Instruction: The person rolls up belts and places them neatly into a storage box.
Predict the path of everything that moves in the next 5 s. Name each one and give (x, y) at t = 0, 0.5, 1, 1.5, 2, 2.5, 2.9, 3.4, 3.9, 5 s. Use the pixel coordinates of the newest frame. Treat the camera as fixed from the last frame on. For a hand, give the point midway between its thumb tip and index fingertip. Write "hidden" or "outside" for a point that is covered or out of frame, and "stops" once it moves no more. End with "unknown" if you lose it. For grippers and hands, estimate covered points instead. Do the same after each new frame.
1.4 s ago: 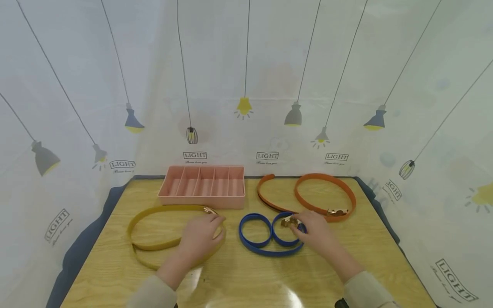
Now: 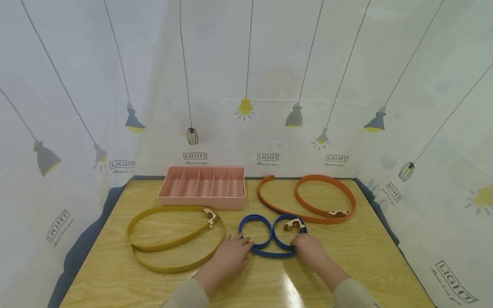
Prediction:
blue belt with gold buckle: (272, 242) (276, 250) (280, 255) (282, 259) (286, 262) (286, 263) (287, 263) (291, 264) (293, 265) (299, 266)
left hand: (252, 245) (249, 245) (244, 246) (239, 249) (244, 253) stops
right hand: (293, 243) (298, 248) (308, 252) (319, 254) (318, 246) (321, 236) (331, 239) (337, 242) (337, 243) (299, 230)

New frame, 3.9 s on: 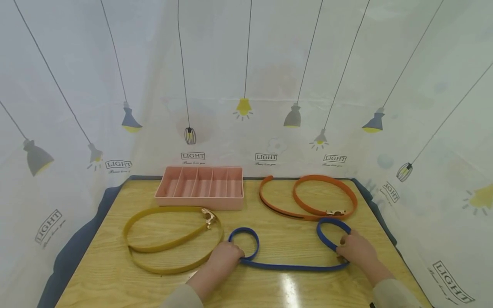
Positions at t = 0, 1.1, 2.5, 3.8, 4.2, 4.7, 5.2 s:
blue belt with gold buckle: (291, 266) (297, 267) (301, 258) (304, 255) (304, 254) (310, 253) (317, 251)
left hand: (242, 255) (244, 255) (245, 256) (244, 250) (239, 247) (238, 240) (237, 239)
right hand: (336, 244) (297, 231) (272, 262) (279, 264) (282, 264) (292, 265) (302, 265)

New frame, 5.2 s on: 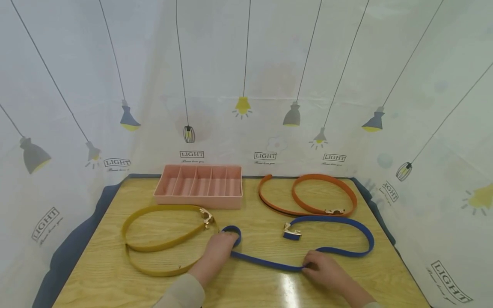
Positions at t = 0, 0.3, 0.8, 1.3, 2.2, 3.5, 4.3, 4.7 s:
blue belt with gold buckle: (316, 250) (318, 249) (321, 244) (321, 240) (318, 236) (302, 236) stops
left hand: (235, 238) (234, 237) (237, 241) (237, 251) (240, 259) (246, 259) (244, 245) (246, 247)
right hand: (300, 264) (303, 265) (308, 256) (307, 247) (293, 235) (258, 250) (250, 248) (249, 248)

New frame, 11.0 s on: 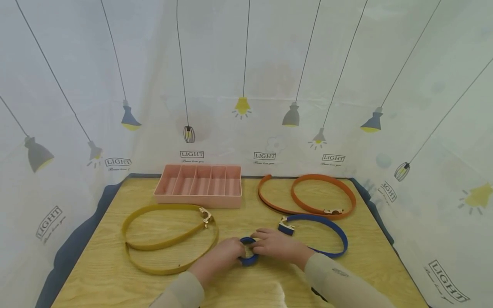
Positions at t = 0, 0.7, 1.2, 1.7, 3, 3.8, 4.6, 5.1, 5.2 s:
left hand: (242, 258) (246, 250) (247, 253) (245, 263) (247, 250) (244, 260) (248, 249) stops

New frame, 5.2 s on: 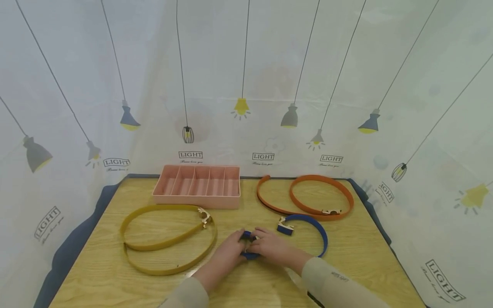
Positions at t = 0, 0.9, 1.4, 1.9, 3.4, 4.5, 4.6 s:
blue belt with gold buckle: (283, 239) (281, 240) (280, 238) (279, 238) (275, 239) (272, 238) (272, 238)
left hand: (247, 248) (243, 259) (251, 249) (248, 254) (247, 256) (246, 252) (246, 252)

